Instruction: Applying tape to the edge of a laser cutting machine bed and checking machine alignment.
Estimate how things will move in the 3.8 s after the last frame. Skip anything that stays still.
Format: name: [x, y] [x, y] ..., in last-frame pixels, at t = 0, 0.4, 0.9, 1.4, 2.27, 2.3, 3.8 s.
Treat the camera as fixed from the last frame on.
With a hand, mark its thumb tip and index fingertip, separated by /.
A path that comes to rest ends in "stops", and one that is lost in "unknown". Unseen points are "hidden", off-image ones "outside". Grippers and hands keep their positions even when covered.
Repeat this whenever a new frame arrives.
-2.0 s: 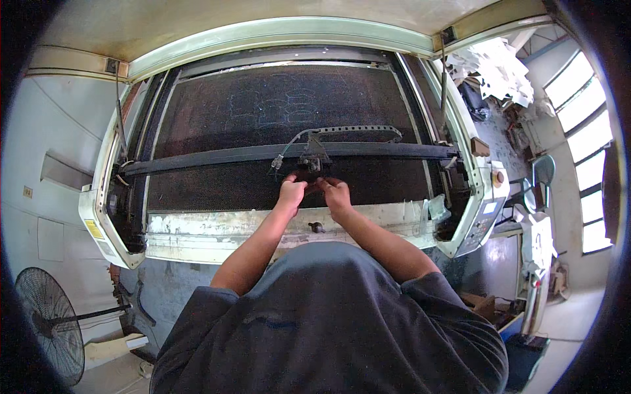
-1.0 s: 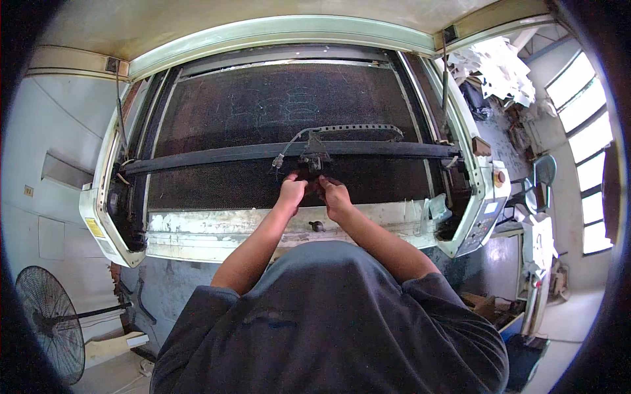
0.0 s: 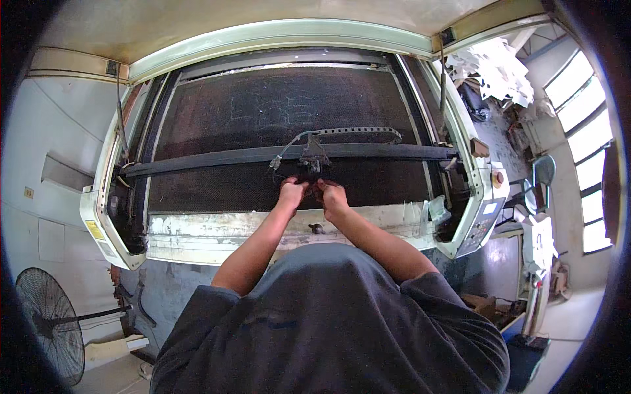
small black laser nozzle: [315, 229] [315, 229] [315, 229] [315, 229] [314, 193] [314, 191] [314, 183]
left hand: [307, 183]/[306, 181] [312, 185]/[311, 177] [313, 182]/[312, 178] [307, 227]/[313, 207] [315, 194]/[310, 189] [314, 193]/[309, 189] [301, 184]/[304, 180]
right hand: [318, 180]/[314, 182] [321, 180]/[315, 181] [349, 185]/[345, 185] [372, 220]/[373, 213] [318, 194]/[316, 190] [317, 192]/[315, 188] [304, 188]/[313, 176]

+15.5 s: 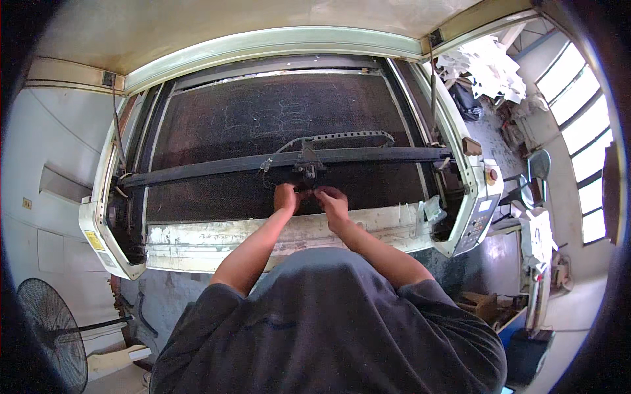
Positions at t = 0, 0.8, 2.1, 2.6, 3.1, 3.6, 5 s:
left hand: [308, 192]/[299, 186] [305, 189]/[299, 188] [297, 209]/[289, 190] [347, 268]/[352, 265] [440, 309]/[443, 306] [463, 298]/[463, 297] [516, 255]/[515, 257]
right hand: [317, 191]/[317, 191] [315, 187]/[311, 190] [326, 226]/[324, 226] [399, 305]/[397, 305] [441, 350]/[441, 348] [463, 338]/[463, 337] [519, 271]/[518, 272]

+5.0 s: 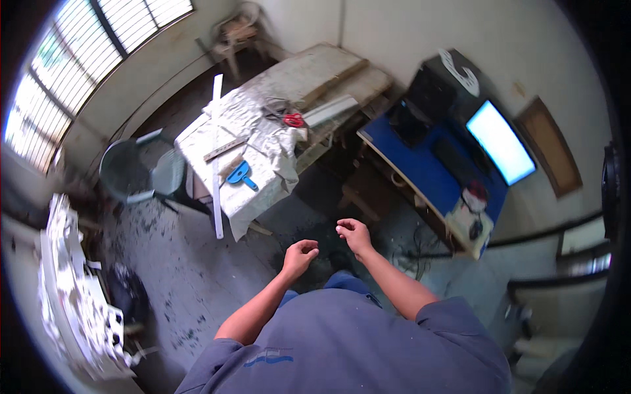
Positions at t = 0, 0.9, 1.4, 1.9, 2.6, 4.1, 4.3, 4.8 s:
left hand: [317, 250]/[316, 244] [250, 339]/[252, 333] [248, 349]/[250, 344] [247, 343]/[249, 338] [278, 316]/[281, 309] [411, 253]/[411, 244] [410, 241]/[409, 235] [349, 239]/[346, 234]
right hand: [338, 228]/[337, 223] [280, 345]/[280, 344] [270, 359]/[272, 358] [270, 358]/[272, 357] [314, 350]/[317, 350] [436, 300]/[438, 297] [435, 269]/[443, 263] [438, 230]/[442, 231]

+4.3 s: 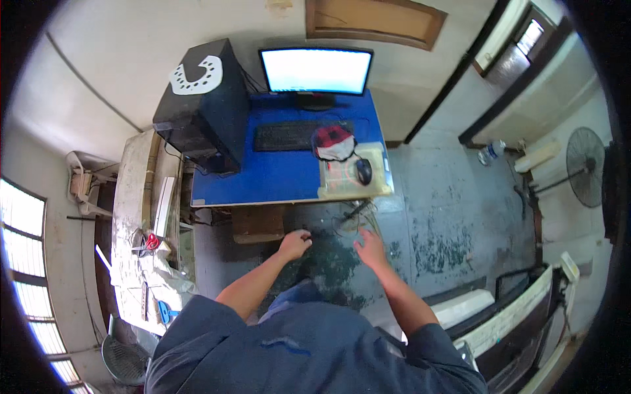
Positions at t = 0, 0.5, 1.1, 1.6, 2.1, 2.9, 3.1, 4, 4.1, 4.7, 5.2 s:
roll of masking tape: hidden hidden hidden [271, 237] [254, 273] [158, 310] [154, 313] [264, 267] [303, 271] [419, 273] [489, 246]
red-handled scissors: [150, 243] [150, 243] [150, 243] [150, 243] [150, 243] [152, 245] [153, 244] [338, 293] [370, 310] [442, 309] [484, 301]
left hand: [311, 243]/[308, 235] [266, 286]/[263, 281] [267, 285]/[264, 281] [263, 254]/[268, 244] [257, 313]/[249, 307] [161, 315]/[161, 309] [158, 318]/[158, 312] [259, 269]/[264, 262] [301, 274]/[306, 268] [424, 271]/[429, 270] [500, 237]/[497, 245]
right hand: [356, 242]/[360, 229] [338, 192]/[345, 188] [345, 203]/[348, 201] [287, 252]/[278, 244] [262, 297]/[254, 294] [162, 241]/[153, 232] [164, 242]/[159, 236] [335, 304]/[336, 290] [373, 319]/[367, 306] [434, 311]/[440, 298] [482, 298]/[481, 297]

